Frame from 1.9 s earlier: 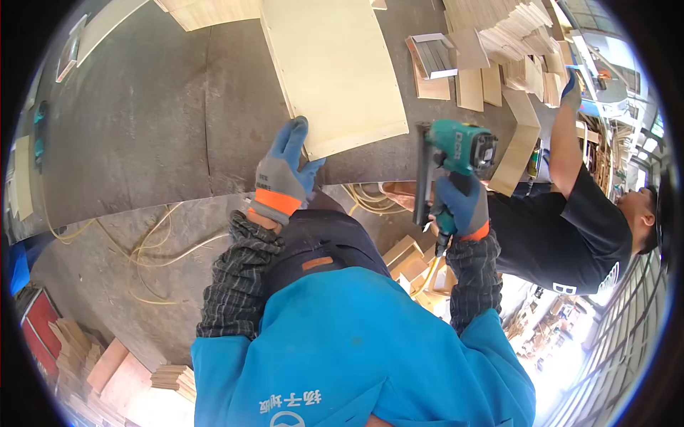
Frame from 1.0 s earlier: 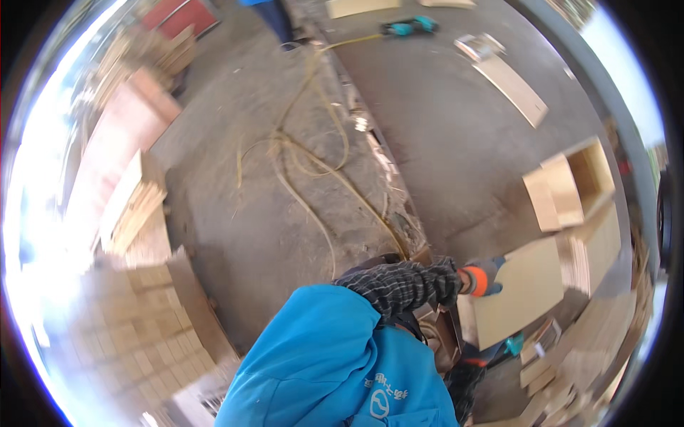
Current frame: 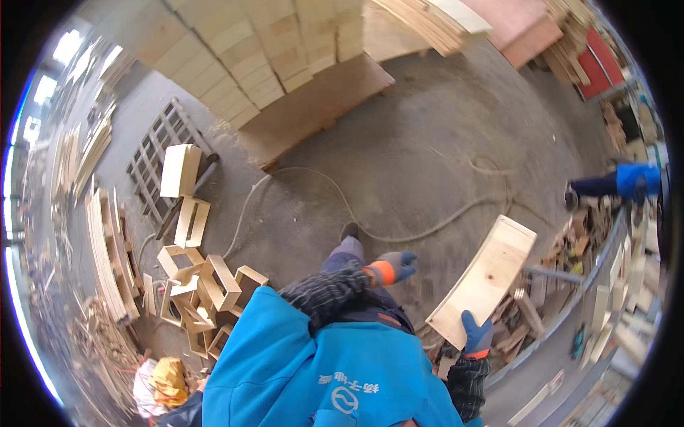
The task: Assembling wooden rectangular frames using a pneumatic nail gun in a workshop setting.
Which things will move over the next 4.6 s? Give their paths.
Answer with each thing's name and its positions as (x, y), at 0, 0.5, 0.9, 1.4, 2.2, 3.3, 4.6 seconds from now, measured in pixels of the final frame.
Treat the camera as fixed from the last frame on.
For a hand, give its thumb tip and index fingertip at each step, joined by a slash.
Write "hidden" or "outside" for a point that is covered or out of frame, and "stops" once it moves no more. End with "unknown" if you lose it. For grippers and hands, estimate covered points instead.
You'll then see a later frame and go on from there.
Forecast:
wooden box with plywood bottom: (483, 280) (347, 130) (281, 131) (273, 127) (268, 142) stops
open wooden rectangular frame: (190, 294) (190, 294) (190, 294) (190, 294) (190, 294) (198, 306) (241, 315)
open wooden rectangular frame: (180, 262) (180, 262) (180, 262) (180, 262) (180, 262) (184, 268) (235, 272)
left hand: (415, 271)/(413, 258) (271, 240)/(270, 236) (309, 224)/(309, 222) (307, 216)/(299, 216) (283, 244)/(290, 249) (195, 286)/(200, 290) (242, 282)/(240, 283)
right hand: (465, 314)/(470, 307) (356, 162)/(360, 155) (281, 159)/(288, 151) (269, 143)/(277, 136) (230, 199)/(224, 187) (178, 256)/(171, 269) (231, 272)/(235, 272)

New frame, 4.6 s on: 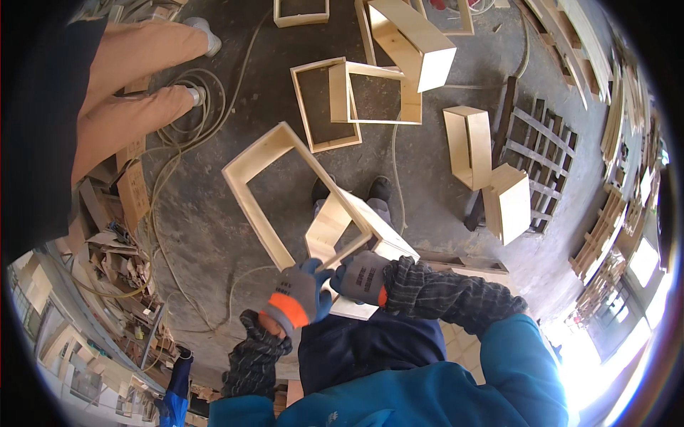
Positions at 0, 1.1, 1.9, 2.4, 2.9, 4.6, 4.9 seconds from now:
open wooden rectangular frame: (295, 199) (214, 292) (231, 390) (178, 418) (123, 419) (68, 322) (68, 322)
open wooden rectangular frame: (358, 248) (272, 260) (192, 378) (143, 412) (94, 404) hidden (41, 330)
open wooden rectangular frame: (376, 94) (390, 125) (190, 335) hidden hidden (29, 284) (29, 284)
left hand: (331, 287)/(334, 270) (294, 312)/(280, 304) (218, 381)/(232, 378) (171, 411)/(176, 403) (114, 397)/(116, 398) (87, 352)/(84, 351) (78, 349)/(74, 351)
right hand: (356, 288)/(352, 285) (386, 148)/(391, 142) (221, 386)/(214, 358) unknown

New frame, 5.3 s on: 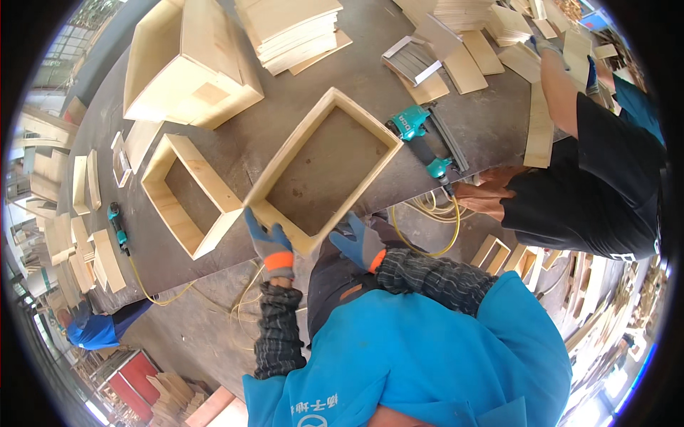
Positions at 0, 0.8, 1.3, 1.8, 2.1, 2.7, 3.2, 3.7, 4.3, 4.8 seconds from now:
open wooden rectangular frame: (323, 169) (269, 132) (269, 132) (269, 132) (269, 132) (269, 132) (269, 132) hidden hidden hidden
thin plywood panel: (294, 15) (292, 8) (329, 1) (311, 175) (310, 149) stops
left hand: (279, 222)/(251, 206) (239, 195)/(218, 181) (227, 216)/(214, 201) (224, 216)/(249, 195) (258, 207)/(255, 192) (275, 217)/(258, 195) (261, 219)/(248, 198) (273, 221)/(261, 200) (265, 213)/(253, 199) (265, 213)/(257, 200)
right hand: (340, 235)/(353, 209) (334, 9)/(354, 7) (408, 32)/(407, 25) (424, 199)/(413, 188) (407, 173)/(394, 157) (393, 179)/(393, 153) (396, 179)/(393, 152) (395, 180)/(400, 160) (381, 163)/(381, 155) (382, 165)/(378, 155)

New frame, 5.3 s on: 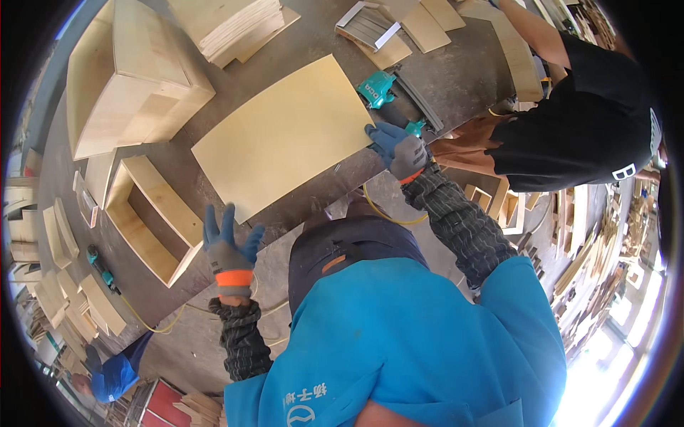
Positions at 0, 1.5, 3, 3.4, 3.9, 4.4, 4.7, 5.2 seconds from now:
teal pneumatic nail gun: (392, 101) (425, 152) (353, 204) (285, 215) (282, 216) (323, 201) (341, 197) (364, 183)
left hand: (261, 225)/(233, 203) (320, 171)/(312, 152) (252, 214)/(240, 196) (250, 212)/(240, 197) stops
right hand: (383, 145)/(369, 129) (426, 183)/(428, 178) (350, 240)/(355, 230) (287, 249)/(294, 235) (285, 250)/(291, 237) (318, 232)/(326, 222) (337, 230)/(334, 210) (359, 213)/(355, 192)

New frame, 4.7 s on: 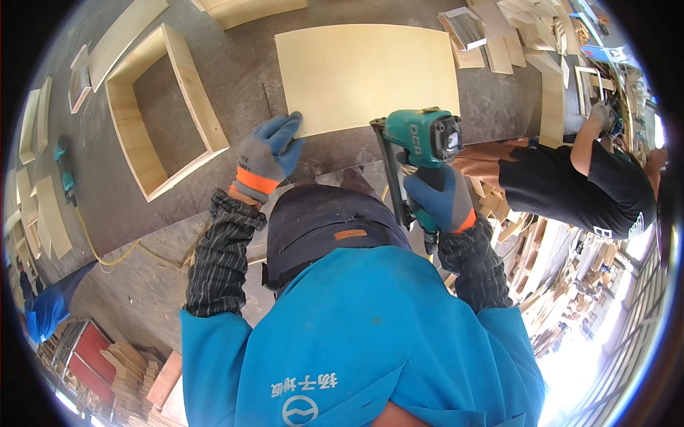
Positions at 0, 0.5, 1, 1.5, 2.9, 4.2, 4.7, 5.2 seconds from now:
teal pneumatic nail gun: (419, 152) (441, 148) (470, 146) (488, 160) (472, 157) (412, 160) (438, 168) (448, 167)
thin plywood panel: (369, 77) (367, 78) (366, 79) (370, 78) (397, 84) stops
left hand: (296, 138)/(297, 116) (294, 138)/(294, 117) (288, 141)/(288, 118) (280, 115)/(272, 94) (352, 137)/(352, 99) (360, 133)/(362, 98) stops
right hand: (412, 180)/(405, 162) (434, 172)/(426, 154) (460, 168)/(451, 152) (475, 181)/(468, 168) (459, 184)/(457, 179) (404, 191)/(403, 181) (427, 191)/(424, 175) (439, 191)/(432, 175)

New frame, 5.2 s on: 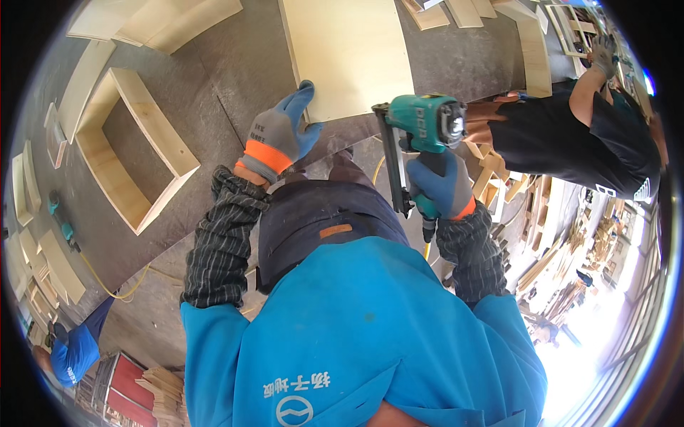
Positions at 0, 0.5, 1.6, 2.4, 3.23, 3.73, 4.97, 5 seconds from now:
teal pneumatic nail gun: (421, 139) (435, 140) (438, 105) (354, 140) (383, 126) (390, 123) (435, 110) (440, 109)
open wooden rectangular frame: (346, 59) hidden hidden (331, 57) (328, 56) (334, 56) hidden hidden
thin plywood panel: (348, 57) (348, 56) (325, 70) (332, 52) (329, 51) (336, 51) stops
left hand: (317, 122)/(311, 88) (316, 121)/(310, 88) (249, 124)/(240, 93) (305, 135)/(294, 108) (310, 130)/(297, 107) (309, 132)/(296, 106) (301, 132)/(290, 110) (300, 132)/(291, 111)
right hand: (414, 168)/(407, 150) (427, 162)/(419, 144) (431, 124)/(430, 117) (360, 175)/(363, 164) (381, 163)/(383, 159) (391, 155)/(383, 136) (427, 136)/(423, 133) (431, 134)/(426, 129)

